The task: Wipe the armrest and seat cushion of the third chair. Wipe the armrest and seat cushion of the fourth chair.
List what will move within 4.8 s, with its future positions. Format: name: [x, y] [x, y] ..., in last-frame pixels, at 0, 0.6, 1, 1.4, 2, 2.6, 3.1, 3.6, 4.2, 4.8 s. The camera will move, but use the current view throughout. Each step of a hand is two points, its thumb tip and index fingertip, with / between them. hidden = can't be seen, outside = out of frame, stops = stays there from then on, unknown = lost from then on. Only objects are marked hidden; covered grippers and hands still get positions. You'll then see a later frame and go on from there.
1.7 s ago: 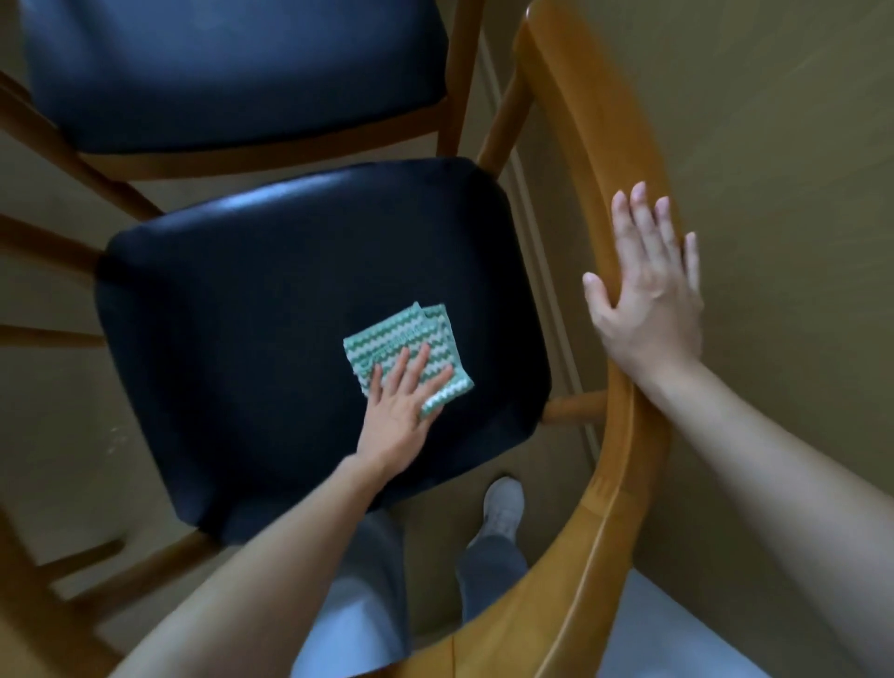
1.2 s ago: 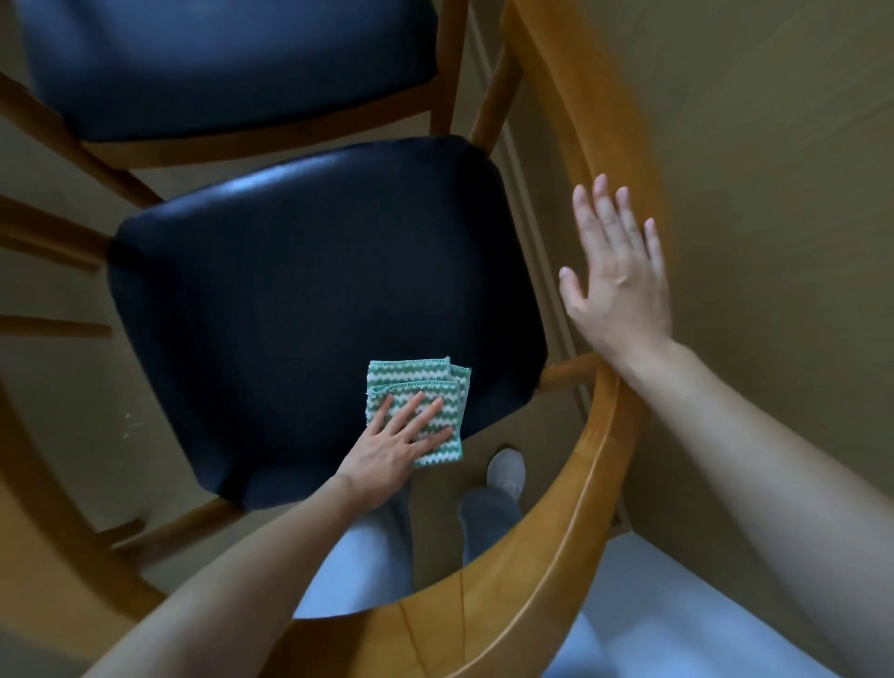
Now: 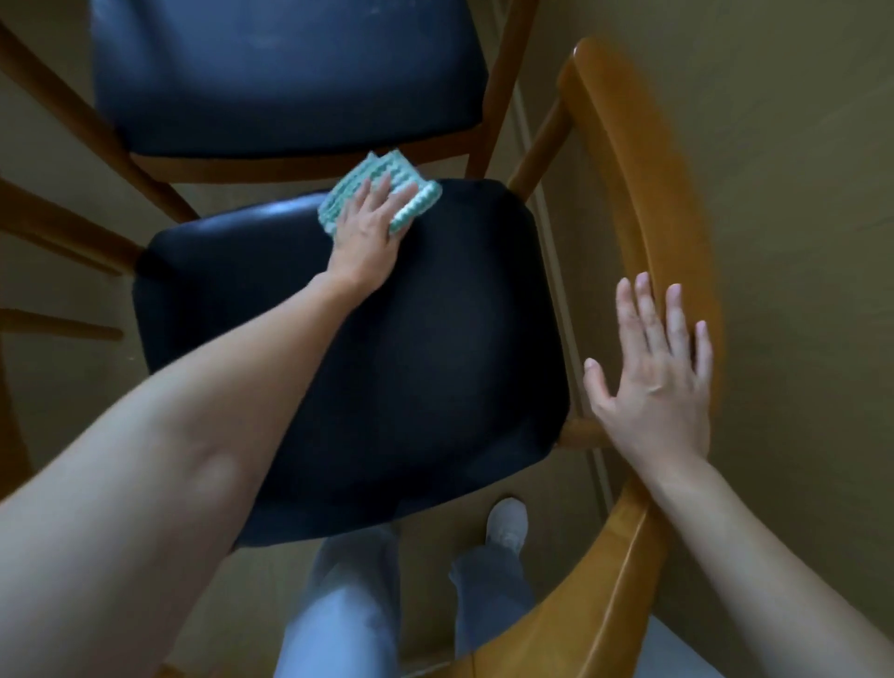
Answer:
green and white striped cloth: [380, 193] [426, 459] [409, 477] [316, 496] [332, 417] outside hidden hidden hidden outside
left hand: [403, 217]/[408, 184] [386, 514]/[443, 488] [379, 523]/[421, 510] [332, 544]/[344, 505] [318, 421]/[326, 414] outside unknown
right hand: [594, 357]/[629, 282] [595, 359]/[627, 282] [494, 364]/[519, 287] [427, 370]/[456, 278] [350, 460]/[332, 385] outside unknown

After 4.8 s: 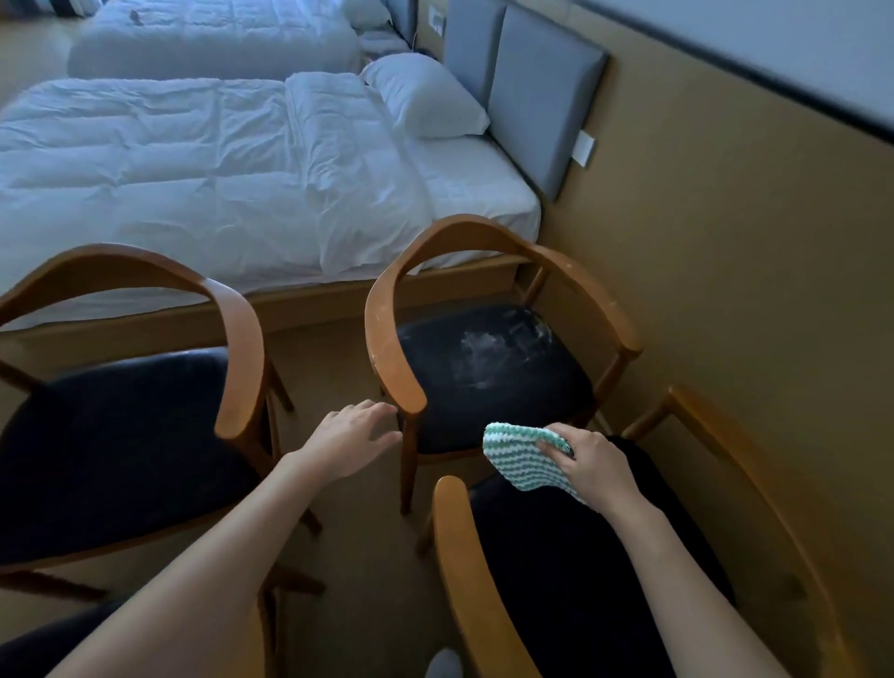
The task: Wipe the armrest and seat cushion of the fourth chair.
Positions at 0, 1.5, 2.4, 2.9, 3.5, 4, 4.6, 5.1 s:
green and white striped cloth: [528, 457] [524, 352] [495, 339] [477, 338] [364, 340] [414, 377] [400, 346] [388, 302]
left hand: [402, 430]/[398, 402] [469, 301]/[483, 300] [467, 271]/[483, 278] [475, 275]/[496, 285] [401, 281]/[419, 301] [393, 314]/[412, 333] [398, 300]/[400, 320] [403, 281]/[403, 299]
right hand: [536, 436]/[539, 436] [541, 338]/[553, 348] [508, 331]/[519, 347] [485, 330]/[492, 352] [369, 337]/[368, 356] [403, 360]/[421, 382] [399, 332]/[404, 351] [390, 291]/[393, 309]

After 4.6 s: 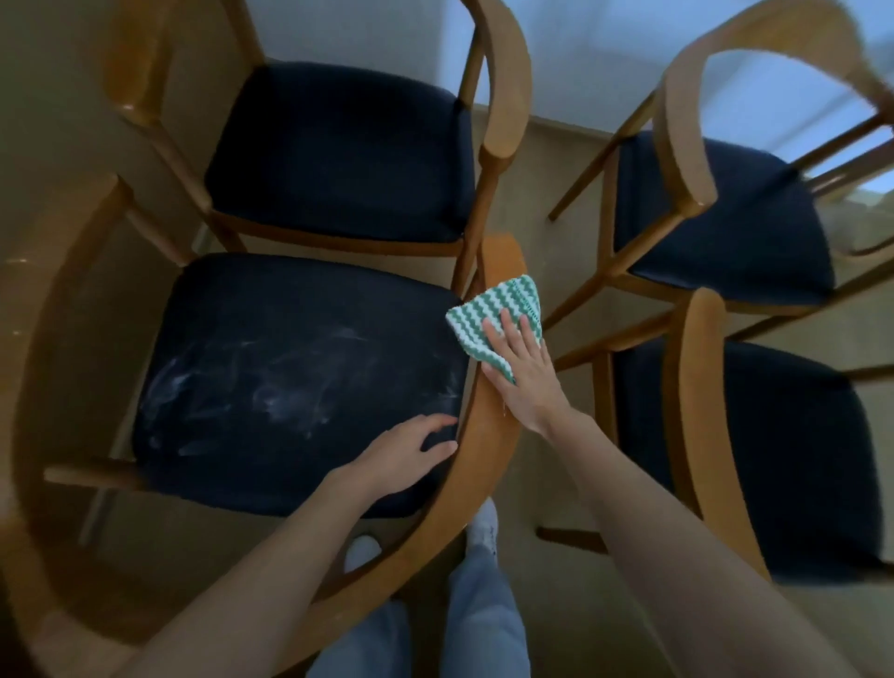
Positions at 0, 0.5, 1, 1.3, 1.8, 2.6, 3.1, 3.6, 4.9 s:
green and white striped cloth: [496, 322] [489, 414] [455, 489] [438, 518] [447, 524] [501, 271] [484, 231] [534, 277] [458, 542]
left hand: [455, 440]/[457, 413] [420, 500]/[431, 466] [410, 530]/[425, 503] [397, 538]/[413, 517] [404, 530]/[421, 521] [486, 381]/[475, 337] [497, 338]/[477, 299] [498, 346]/[476, 301] [448, 473]/[454, 417]
right hand: [483, 359]/[490, 316] [474, 445]/[480, 405] [424, 539]/[447, 478] [421, 578]/[425, 510] [425, 584]/[432, 515] [493, 305]/[495, 262] [489, 230]/[478, 232] [519, 290]/[507, 288] [406, 551]/[455, 527]

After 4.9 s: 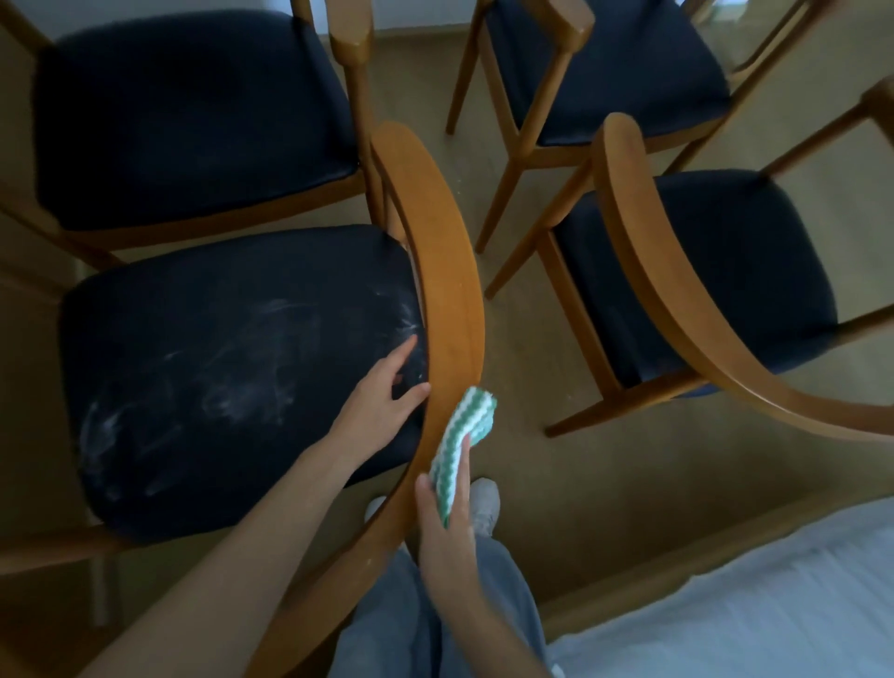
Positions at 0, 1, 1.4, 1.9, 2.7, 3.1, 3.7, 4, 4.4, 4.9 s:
green and white striped cloth: [462, 440] [402, 142] [365, 141] [406, 138] [427, 226] [392, 133] [443, 312] [435, 435] [441, 296] [421, 225]
left hand: [428, 383]/[413, 330] [391, 324]/[386, 291] [364, 254]/[350, 220] [405, 123]/[386, 106] [428, 228]/[397, 209] [392, 136]/[365, 128] [444, 322]/[430, 293] [433, 445]/[427, 406] [440, 303]/[420, 268] [434, 243]/[402, 208]
right hand: [413, 469]/[455, 429] [397, 169]/[402, 126] [357, 149]/[356, 125] [410, 185]/[426, 115] [452, 236]/[459, 207] [446, 225]/[455, 201] [465, 295]/[467, 270] [466, 351]/[488, 318] [476, 333]/[493, 306] [483, 316]/[506, 289]

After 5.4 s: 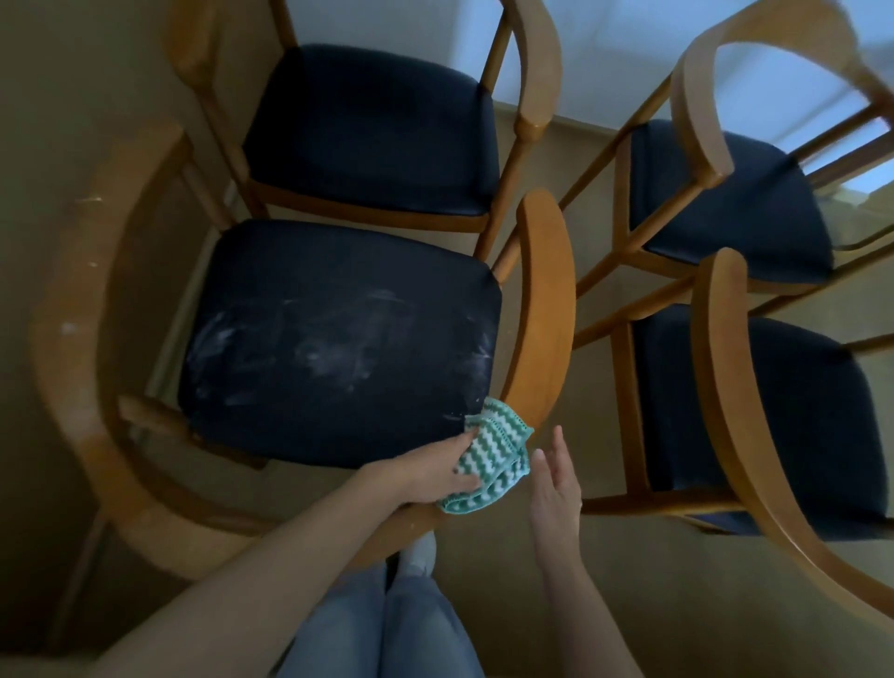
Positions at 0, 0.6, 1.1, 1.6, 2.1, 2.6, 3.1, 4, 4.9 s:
green and white striped cloth: [489, 454] [423, 507] [421, 507] [418, 507] [413, 511] [211, 531] [209, 539] [154, 503] [192, 515]
left hand: [484, 482]/[484, 428] [418, 523]/[424, 497] unknown
right hand: [535, 448]/[554, 421] [477, 477]/[503, 442] unknown

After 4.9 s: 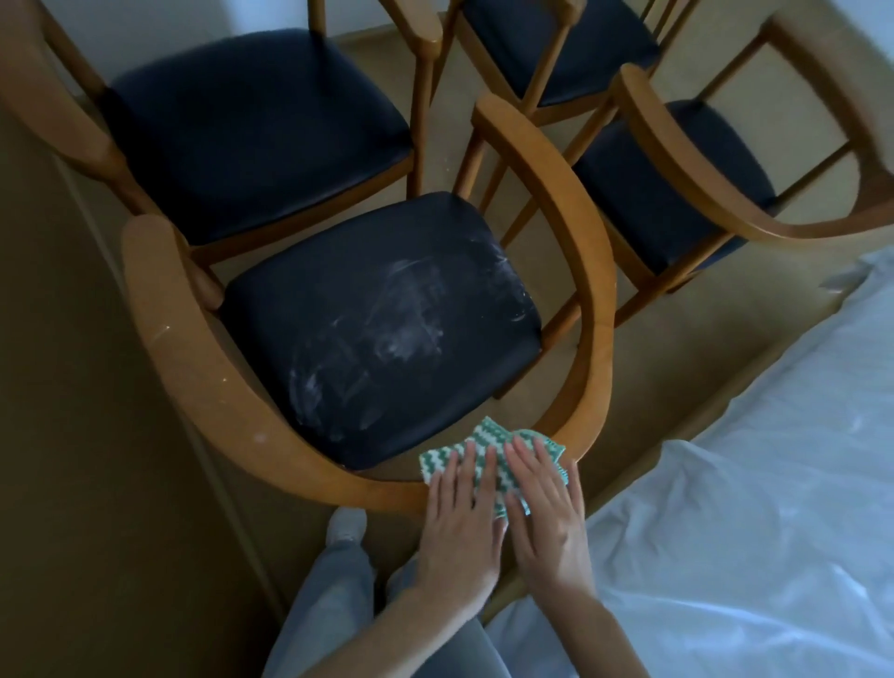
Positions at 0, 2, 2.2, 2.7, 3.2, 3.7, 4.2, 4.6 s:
green and white striped cloth: [493, 461] [580, 368] [575, 409] [580, 401] [596, 331] [578, 438] [598, 363] [578, 415]
left hand: [506, 545]/[488, 464] [404, 460]/[407, 451] [417, 455]/[422, 456] [531, 434]/[535, 429] [568, 406]/[559, 383] [561, 430]/[564, 419] [545, 439]/[539, 423] [530, 458]/[516, 440]
right hand: [510, 482]/[507, 442] [594, 382]/[610, 352] [576, 426]/[606, 394] [589, 386]/[627, 389] [616, 325]/[604, 325] [606, 437]/[586, 423] [622, 360]/[601, 353] [602, 414]/[573, 403]

